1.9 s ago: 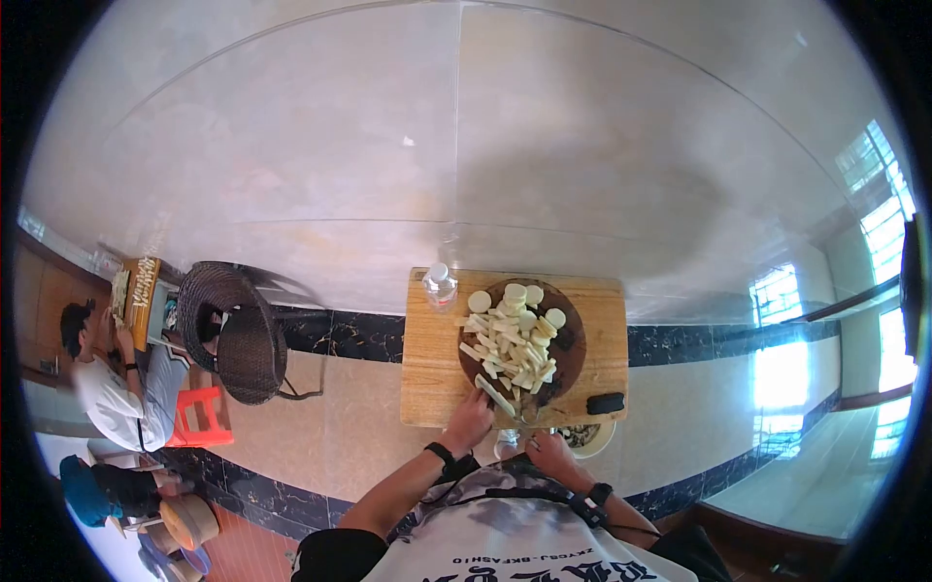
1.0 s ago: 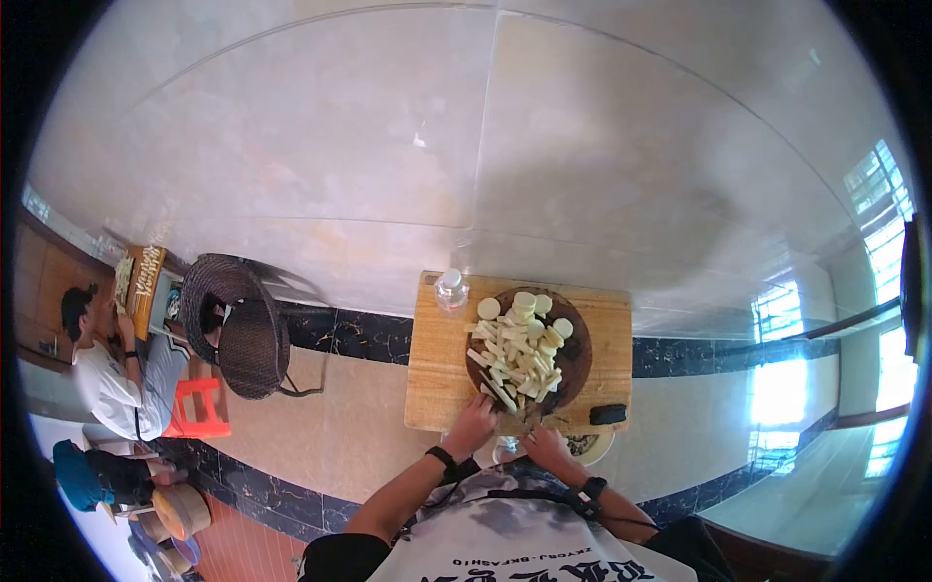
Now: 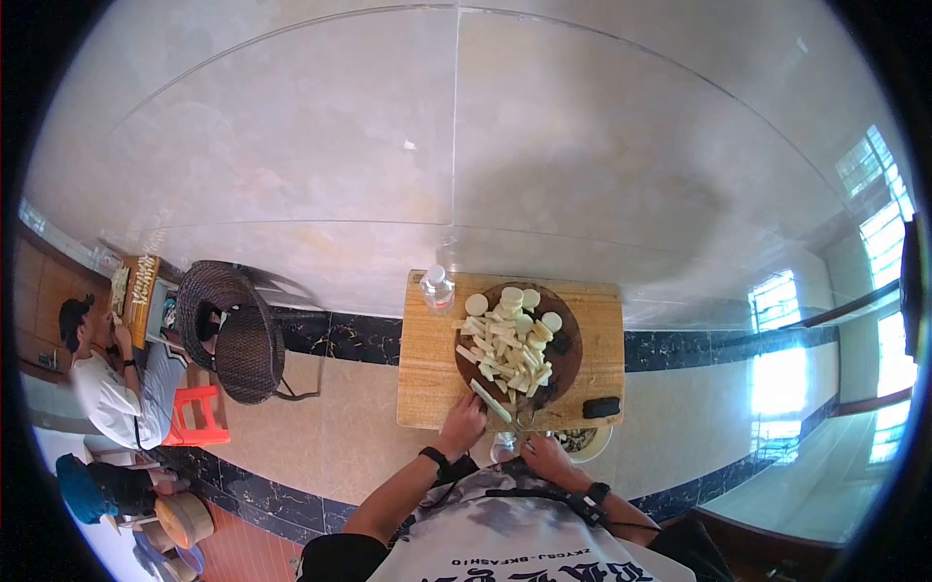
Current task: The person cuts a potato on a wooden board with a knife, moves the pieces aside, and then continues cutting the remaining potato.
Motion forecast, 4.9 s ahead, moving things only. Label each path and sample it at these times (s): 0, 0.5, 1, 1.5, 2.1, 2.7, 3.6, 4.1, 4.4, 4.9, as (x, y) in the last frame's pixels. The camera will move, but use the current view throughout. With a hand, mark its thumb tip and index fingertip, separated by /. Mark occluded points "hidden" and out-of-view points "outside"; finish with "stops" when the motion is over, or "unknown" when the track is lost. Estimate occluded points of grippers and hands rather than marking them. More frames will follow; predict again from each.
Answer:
steel kitchen knife: (498, 407) (485, 398) (494, 393) (514, 408) (507, 406) (501, 381) (554, 385) (593, 402) (590, 397) (579, 396)
peeled potato chunk: (482, 394) (480, 392) (484, 387) (483, 397) (491, 390) (508, 369) hidden hidden hidden hidden
left hand: (482, 419)/(481, 409) (482, 420)/(480, 411) (477, 415)/(477, 404) (476, 414)/(477, 403) (483, 411)/(483, 399) (523, 412)/(532, 397) (529, 328)/(529, 324) (529, 324)/(532, 316) (531, 318)/(536, 314) (530, 312)/(531, 302)
right hand: (523, 446)/(529, 443) (506, 428)/(513, 429) (515, 431)/(524, 430) (511, 439)/(520, 436) (520, 436)/(528, 434) (536, 423)/(545, 415) (575, 430)/(584, 425) (599, 448)/(606, 448) (595, 444)/(603, 443) (588, 442)/(595, 440)

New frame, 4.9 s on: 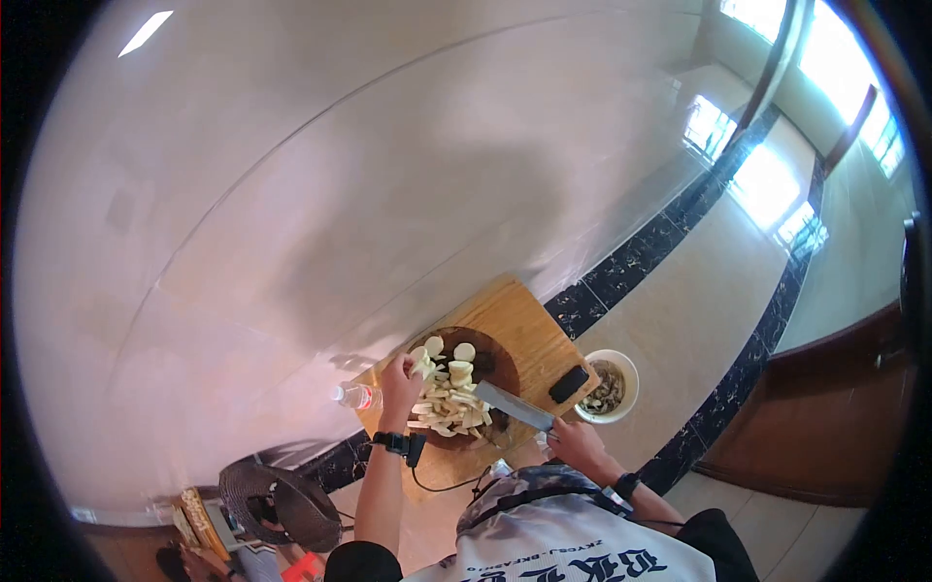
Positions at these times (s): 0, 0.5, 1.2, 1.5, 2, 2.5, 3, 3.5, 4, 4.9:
steel kitchen knife: (513, 406) (459, 435) (467, 440) (484, 401) (514, 391) (482, 439) (456, 438) (454, 424) (456, 416) (472, 428)
round peeled potato piece: (414, 365) (444, 449) (441, 453) (468, 435) (507, 440) (455, 470) (446, 486) (445, 469) (454, 462) (465, 437)
left hand: (420, 371)/(415, 363) (441, 451)/(432, 447) (437, 455)/(433, 447) (464, 437)/(463, 427) (500, 442)/(507, 430) (448, 473)/(455, 460) (441, 489)/(445, 478) (440, 473)/(440, 461) (450, 467)/(452, 453) (467, 440)/(454, 437)
right hand: (550, 438)/(558, 431) (504, 457)/(513, 445) (490, 456)/(502, 451) (505, 436)/(522, 436) (538, 429)/(549, 430) (516, 453)/(524, 443) (495, 445)/(504, 434) (494, 425)/(503, 417) (495, 419)/(506, 412) (502, 444)/(515, 442)

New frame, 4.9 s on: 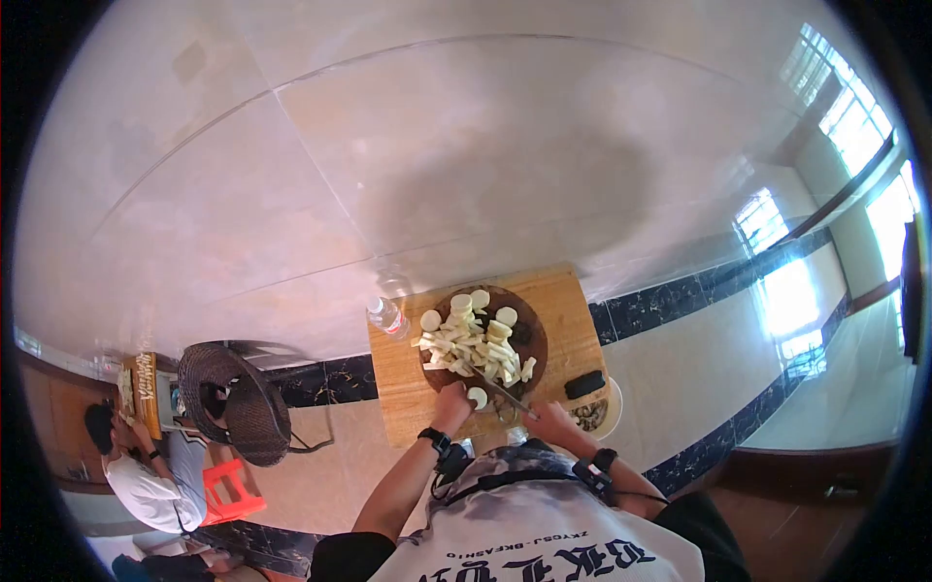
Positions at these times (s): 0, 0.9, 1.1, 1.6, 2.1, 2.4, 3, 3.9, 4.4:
steel kitchen knife: (498, 388) (487, 399) (483, 399) (480, 401) (482, 407) (480, 406) (485, 399) (479, 405) (471, 400)
left hand: (477, 401)/(465, 394) (470, 413)/(468, 389) (467, 413)/(468, 394) (471, 422)/(474, 411) stops
right hand: (523, 414)/(533, 417) (515, 435)/(522, 431) (513, 434)/(520, 430) (513, 436)/(522, 433) (515, 437)/(523, 434) (515, 440)/(522, 438) (518, 430)/(525, 431) (515, 435)/(521, 430) (505, 431)/(514, 427)

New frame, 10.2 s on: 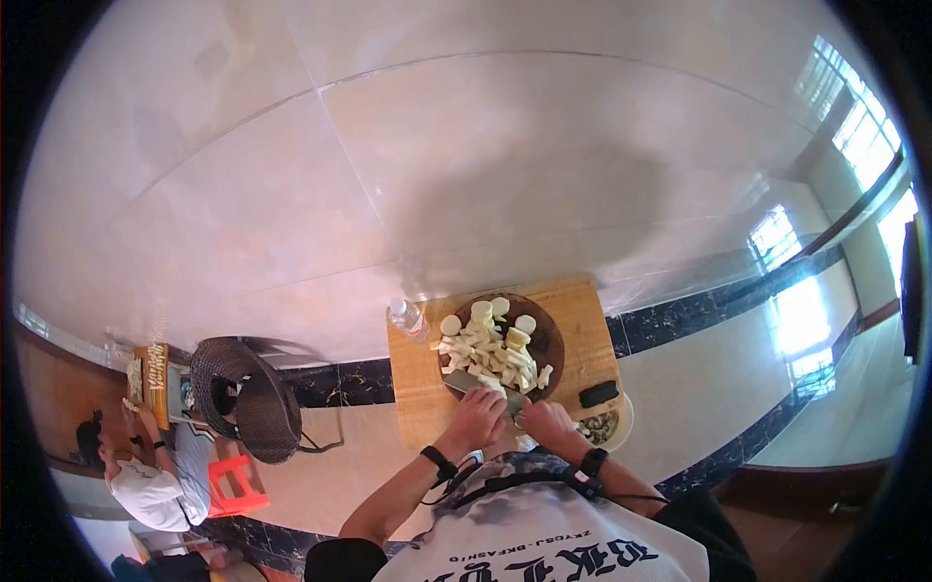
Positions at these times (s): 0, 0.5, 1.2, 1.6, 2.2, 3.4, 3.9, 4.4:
steel kitchen knife: (479, 390) (482, 393) (562, 401) (580, 407) (540, 394) (553, 402) (551, 403) (546, 402)
thick potato round: (526, 324) (526, 324) (526, 324) (530, 316) (490, 328) (511, 328) stops
left hand: (501, 419)/(504, 403) (507, 393)/(500, 393) (530, 324)/(521, 318) (537, 322)/(527, 307) (495, 327)/(492, 323) (512, 331)/(505, 322) stops
right hand: (520, 417)/(530, 410) (523, 415)/(527, 412) (585, 443)/(593, 442) (594, 450)/(601, 450) (569, 434)/(576, 427) (575, 442)/(583, 440) (572, 442)/(578, 439) (569, 441)/(574, 436)

